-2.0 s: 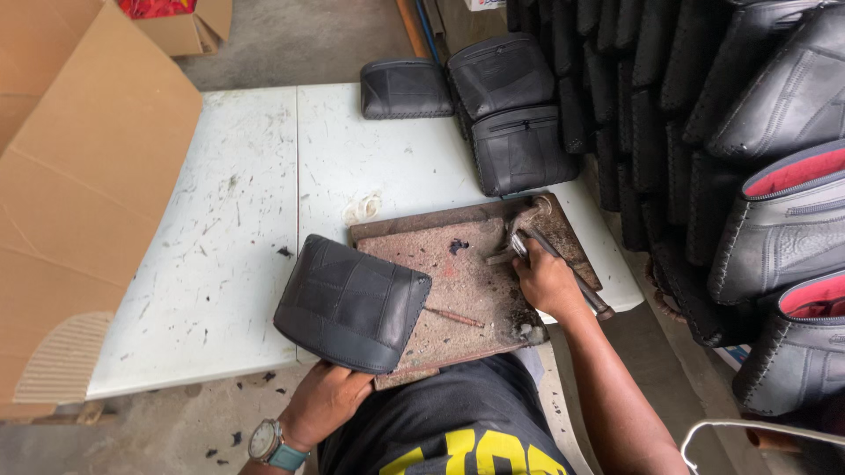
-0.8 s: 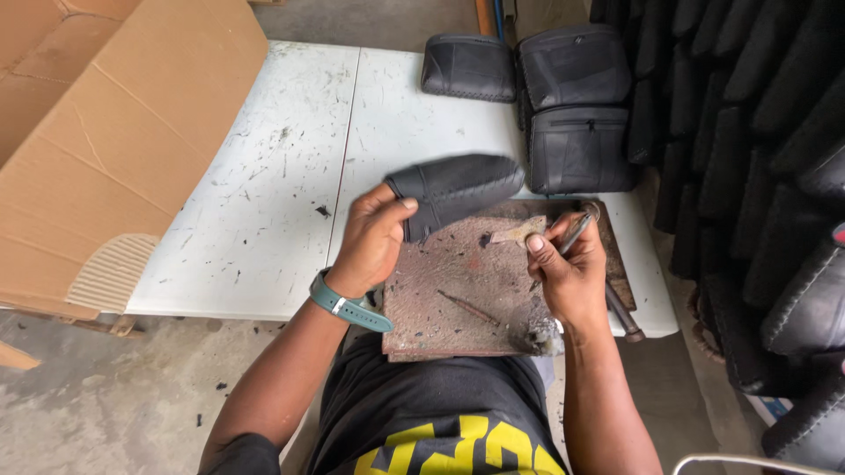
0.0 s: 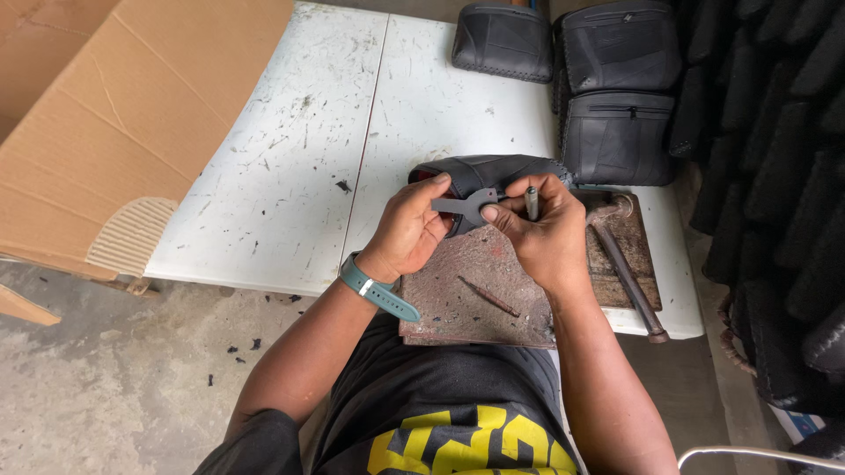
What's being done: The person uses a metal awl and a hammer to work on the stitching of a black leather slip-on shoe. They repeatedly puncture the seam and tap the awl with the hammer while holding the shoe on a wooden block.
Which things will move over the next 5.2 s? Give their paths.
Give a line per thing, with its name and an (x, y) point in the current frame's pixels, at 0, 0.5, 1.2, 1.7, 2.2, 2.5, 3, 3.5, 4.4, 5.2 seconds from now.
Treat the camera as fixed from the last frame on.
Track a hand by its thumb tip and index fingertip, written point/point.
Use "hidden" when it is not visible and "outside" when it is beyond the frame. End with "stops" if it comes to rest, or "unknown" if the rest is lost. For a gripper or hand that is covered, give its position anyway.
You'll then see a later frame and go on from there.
black leather pouch with red lining: (486, 182) (482, 179) (467, 179) (467, 181) (471, 181) (470, 181) (467, 179) (471, 174) stops
small flat tab-shaped template: (467, 207) (465, 199) (438, 196) (431, 208) (445, 204) (442, 199) (440, 196) (445, 193) (434, 180) (441, 190)
marking pen: (532, 203) (530, 206) (503, 207) (475, 234) (496, 233) (505, 223) (516, 217) (508, 216) (556, 212) (480, 213)
left hand: (439, 176)/(465, 177) (468, 207)/(473, 195) (439, 191)/(435, 206) (396, 179)/(426, 191) (444, 206)/(447, 197) (443, 200)/(444, 192) (439, 199)/(442, 192) (445, 196)/(452, 187) (436, 181)/(433, 189) (435, 183)/(446, 183)
right hand: (486, 209)/(507, 195) (486, 208)/(508, 190) (472, 215)/(491, 173) (447, 226)/(451, 201) (453, 230)/(470, 188) (481, 225)/(483, 187) (473, 220)/(484, 186) (464, 221)/(470, 188) (511, 203)/(522, 181) (451, 210)/(455, 183)

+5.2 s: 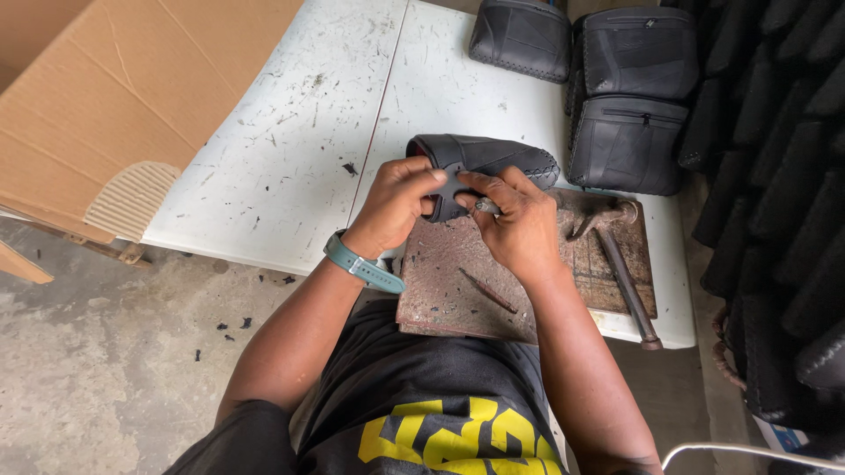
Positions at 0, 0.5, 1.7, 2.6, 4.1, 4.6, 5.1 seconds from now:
small flat tab-shaped template: (449, 181) (441, 189) (445, 174) (446, 181) (447, 182) (476, 195) (483, 192)
marking pen: (486, 207) (489, 206) (613, 214) (488, 217) (571, 202) (558, 199) (547, 215)
left hand: (443, 173)/(454, 175) (393, 139)/(445, 170) (448, 179)/(450, 170) (449, 187)/(452, 181) (449, 186)/(453, 178) (478, 200)/(483, 194) (488, 199)/(492, 193)
right hand: (458, 202)/(463, 175) (455, 203)/(461, 176) (701, 194)/(594, 196) (450, 211)/(462, 175) (534, 171)/(515, 178) (511, 199)/(529, 190) (508, 196)/(527, 192)

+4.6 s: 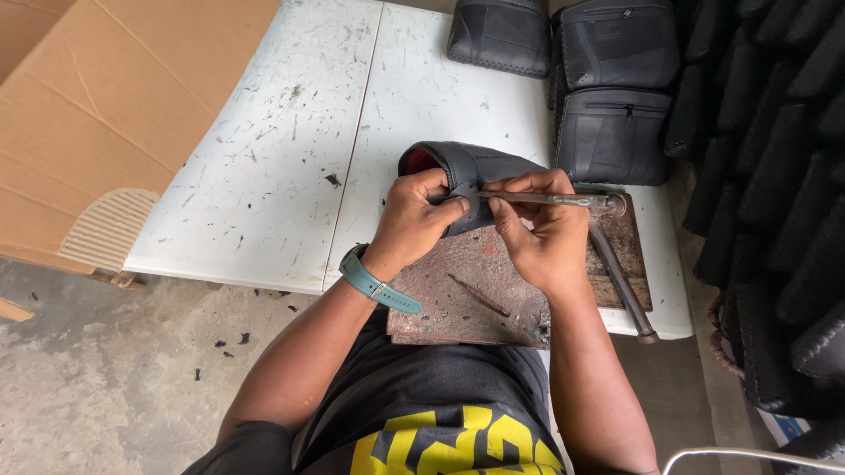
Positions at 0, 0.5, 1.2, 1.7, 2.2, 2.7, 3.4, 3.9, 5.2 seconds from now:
black leather pouch with red lining: (475, 175) (482, 171) (480, 173) (481, 173) (480, 175) (479, 183) (468, 188) (471, 159) (490, 195)
small flat tab-shaped template: (462, 198) (469, 195) (458, 188) (459, 189) (458, 189) (453, 186) (551, 187) (511, 237) (473, 231)
marking pen: (544, 198) (533, 215) (529, 231) (516, 240) (512, 242) (600, 210) (635, 202) (586, 210) (566, 214)
left hand: (465, 203)/(469, 197) (475, 202)/(479, 195) (460, 195)/(462, 185) (465, 195)/(466, 186) (464, 195)/(466, 187) (458, 197)/(460, 186) (426, 178)/(441, 170) (452, 183)/(458, 166) (446, 197)/(459, 209)
right hand: (497, 201)/(514, 190) (494, 198)/(512, 194) (486, 221)/(504, 216) (479, 224)/(493, 219) (476, 224)/(487, 221) (536, 212)/(550, 199) (575, 186)/(585, 187) (533, 232)/(554, 179) (503, 232)/(523, 220)

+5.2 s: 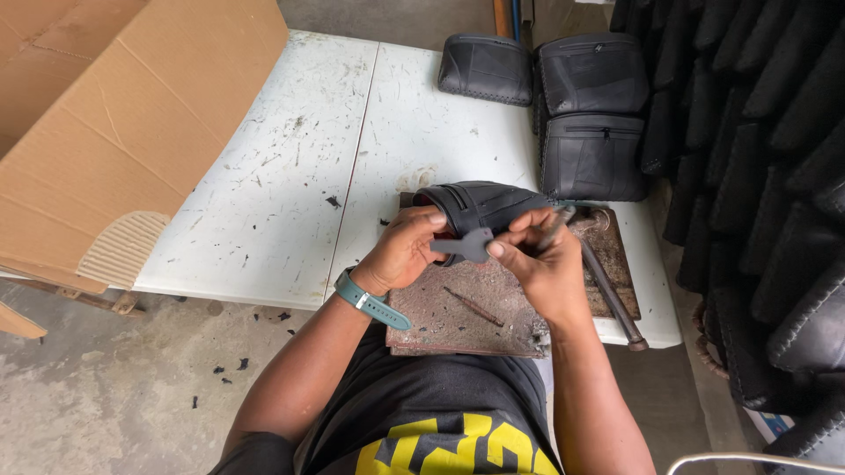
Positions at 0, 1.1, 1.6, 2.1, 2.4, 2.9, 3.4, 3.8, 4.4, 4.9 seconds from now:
black leather pouch with red lining: (481, 211) (469, 210) (468, 207) (468, 205) (469, 208) (469, 207) (469, 206) (470, 201) (468, 197) (469, 189)
small flat tab-shaped template: (466, 245) (435, 223) (431, 219) (433, 215) (434, 219) (436, 218) (436, 216) (436, 210) (441, 206) (450, 209)
marking pen: (552, 227) (542, 220) (538, 216) (538, 211) (539, 215) (541, 215) (540, 213) (593, 209) (545, 200) (504, 211)
left hand: (440, 214)/(452, 226) (440, 229)/(439, 224) (437, 223)/(427, 234) (439, 219)/(430, 228) (440, 223)/(435, 227) (442, 223)/(437, 224) (442, 219)/(441, 213) (441, 214)/(439, 211) (447, 208)/(446, 206) (458, 210)/(458, 206)
right hand: (494, 246)/(512, 234) (495, 225)/(526, 198) (490, 223)/(520, 203) (491, 219)/(521, 198) (493, 222)/(519, 203) (495, 221)/(521, 200) (494, 220)/(520, 199) (575, 211)/(556, 201) (496, 203)/(510, 193) (468, 206)/(477, 198)

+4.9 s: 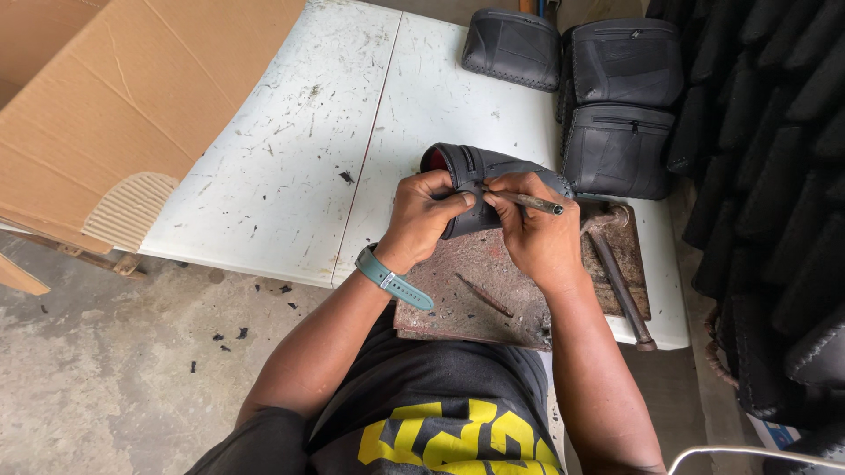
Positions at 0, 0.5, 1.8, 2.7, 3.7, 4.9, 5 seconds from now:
black leather pouch with red lining: (486, 175) (492, 175) (498, 179) (394, 130) stops
small flat tab-shaped template: (466, 194) (468, 193) (472, 194) (367, 184) (479, 224) (444, 185) (444, 185)
marking pen: (524, 201) (521, 209) (538, 225) (522, 216) stops
thin rusty metal awl: (485, 294) (485, 294) (485, 294) (485, 294) (515, 252) (472, 219) (430, 185)
left hand: (474, 196)/(474, 191) (474, 199)/(473, 198) (478, 194)/(476, 195) (366, 186)/(361, 188) (475, 223)/(467, 222) (482, 220)/(484, 232) (441, 191)/(444, 194)
right hand: (487, 193)/(497, 185) (490, 196)/(498, 189) (489, 223)/(496, 211) (505, 243)/(528, 217) (517, 271)/(523, 257) (463, 243)/(485, 221) (447, 246)/(477, 204)

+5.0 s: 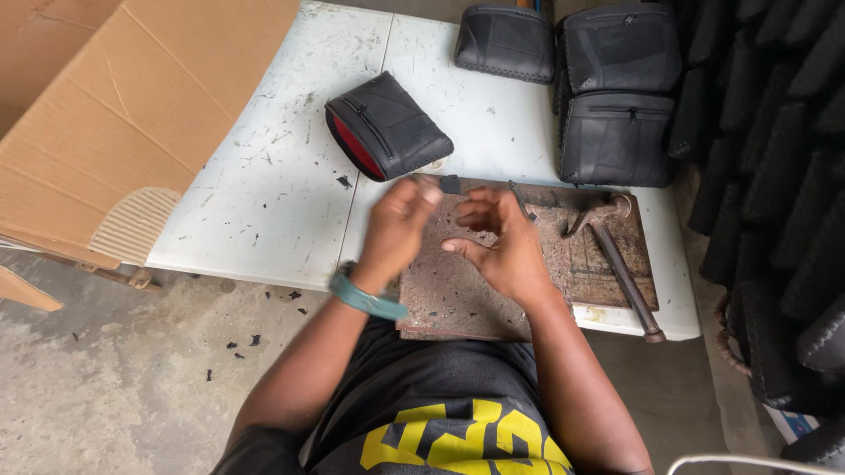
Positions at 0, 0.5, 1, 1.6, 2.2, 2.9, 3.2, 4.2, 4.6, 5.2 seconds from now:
black leather pouch with red lining: (388, 128) (345, 87) (391, 318) (337, 349) (396, 324) (390, 309) (392, 316) (391, 338) (391, 304) (389, 304)
thin rusty metal awl: (425, 185) (355, 79) (436, 281) (394, 342) (372, 374) (370, 344) (373, 325) (402, 284) (393, 332) (410, 333)
left hand: (438, 190)/(442, 193) (373, 88)/(360, 88) (433, 309)/(440, 309) (269, 348)/(289, 322) (380, 372)/(384, 358) (372, 341)/(382, 335) (379, 350)/(391, 351) (410, 286)/(414, 287) (411, 339)/(402, 335) (425, 353)/(403, 348)
right hand: (447, 245)/(475, 201) (515, 214)/(538, 193) (434, 321)/(436, 297) (400, 363)/(393, 349) (455, 366)/(455, 349) (429, 345)/(436, 326) (443, 347)/(445, 324) (448, 354)/(428, 322) (452, 357)/(441, 317) (436, 359)/(421, 323)

